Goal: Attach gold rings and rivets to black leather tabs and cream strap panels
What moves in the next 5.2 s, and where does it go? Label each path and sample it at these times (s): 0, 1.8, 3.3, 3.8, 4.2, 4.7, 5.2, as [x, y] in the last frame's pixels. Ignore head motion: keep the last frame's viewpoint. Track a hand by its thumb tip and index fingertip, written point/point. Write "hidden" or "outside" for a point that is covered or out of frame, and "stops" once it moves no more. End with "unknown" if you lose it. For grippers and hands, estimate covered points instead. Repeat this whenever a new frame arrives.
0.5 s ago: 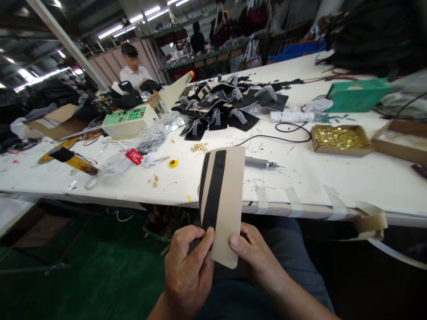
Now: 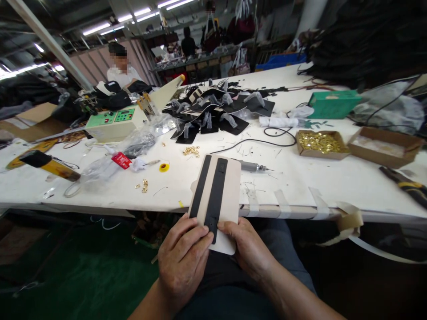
cream and black strap panel: [216, 203] [197, 208] [189, 219] [198, 215] [200, 193] [211, 163] [210, 170]
gold ring fitting: hidden hidden [190, 220] [200, 217] hidden hidden hidden
left hand: [206, 237]/[214, 236] [192, 219]/[191, 211] [185, 223]/[188, 217] [195, 219]/[198, 214] [199, 194]/[202, 189] [208, 176]/[215, 174] [199, 177]/[205, 175]

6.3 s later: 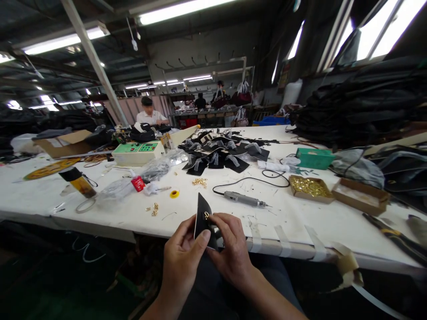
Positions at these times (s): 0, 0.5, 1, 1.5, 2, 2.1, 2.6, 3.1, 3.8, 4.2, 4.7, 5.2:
cream and black strap panel: [203, 220] [221, 259] [226, 250] [220, 236] [222, 242] [222, 244] stops
left hand: [206, 229]/[201, 215] [212, 226]/[201, 208] [220, 222]/[218, 216] [220, 220]/[219, 216] [224, 213]/[222, 210] [224, 215]/[223, 212] [223, 220]/[222, 216] [224, 221]/[224, 217] stops
right hand: [208, 238]/[209, 217] [224, 232]/[219, 226] [227, 226]/[224, 225] [224, 220]/[226, 225] [227, 212]/[227, 215] [227, 215]/[227, 218] [228, 220]/[229, 221] [229, 221]/[230, 221] [228, 221]/[230, 221] [241, 223]/[241, 215] [285, 221]/[284, 222] [251, 216]/[248, 215]

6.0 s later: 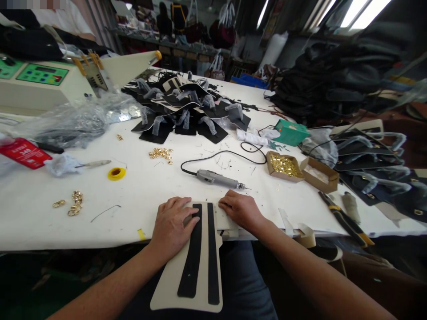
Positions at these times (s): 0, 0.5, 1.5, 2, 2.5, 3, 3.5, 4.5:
right hand: [221, 204]/[220, 207] [222, 204]/[222, 209] [222, 202]/[217, 203] [221, 204]/[217, 206] [222, 207]/[217, 208] [222, 206]/[219, 208] [223, 207]/[222, 209] [198, 214]/[195, 217]

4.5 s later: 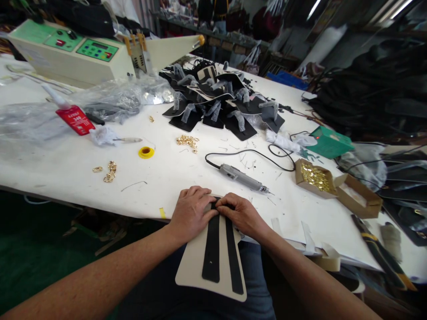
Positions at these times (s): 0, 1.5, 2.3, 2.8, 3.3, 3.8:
gray electric screwdriver: [242, 178] [242, 178] [242, 178] [240, 173] [257, 167] [250, 174]
right hand: [219, 207]/[216, 210] [218, 208]/[218, 207] [224, 199]/[222, 203] [240, 177]/[239, 172] [228, 174]/[231, 181] [221, 180]/[226, 188]

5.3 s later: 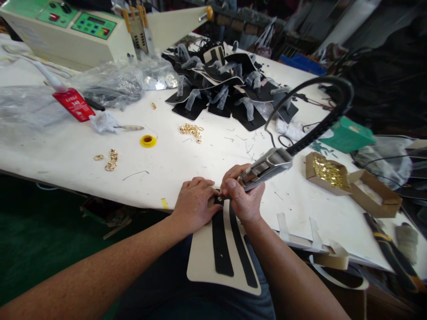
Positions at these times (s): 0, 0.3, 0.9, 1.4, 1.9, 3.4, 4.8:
cream and black strap panel: [220, 240] [220, 240] [221, 238] [221, 237] [220, 231] [180, 296] [102, 254]
gray electric screwdriver: [259, 172] [266, 174] [257, 175] [259, 172] [251, 167] [248, 177] [248, 177]
left hand: [220, 205]/[219, 195] [220, 205]/[220, 196] [222, 202]/[219, 196] [220, 205]/[219, 194] [219, 206]/[219, 194] [151, 255]/[140, 222] [91, 265]/[101, 244]
right hand: [226, 179]/[231, 183] [231, 179]/[235, 184] [222, 179]/[230, 185] [225, 176]/[231, 183] [241, 181]/[232, 184] [199, 301]/[187, 289] [101, 169]/[104, 171]

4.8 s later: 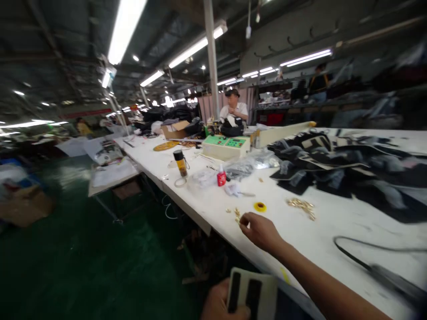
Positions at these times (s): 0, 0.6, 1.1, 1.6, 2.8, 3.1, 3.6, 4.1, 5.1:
cream and black strap panel: [252, 297] outside outside hidden outside outside outside outside outside
left hand: [249, 300]/[247, 287] outside outside unknown
right hand: [244, 225]/[244, 227] outside outside unknown

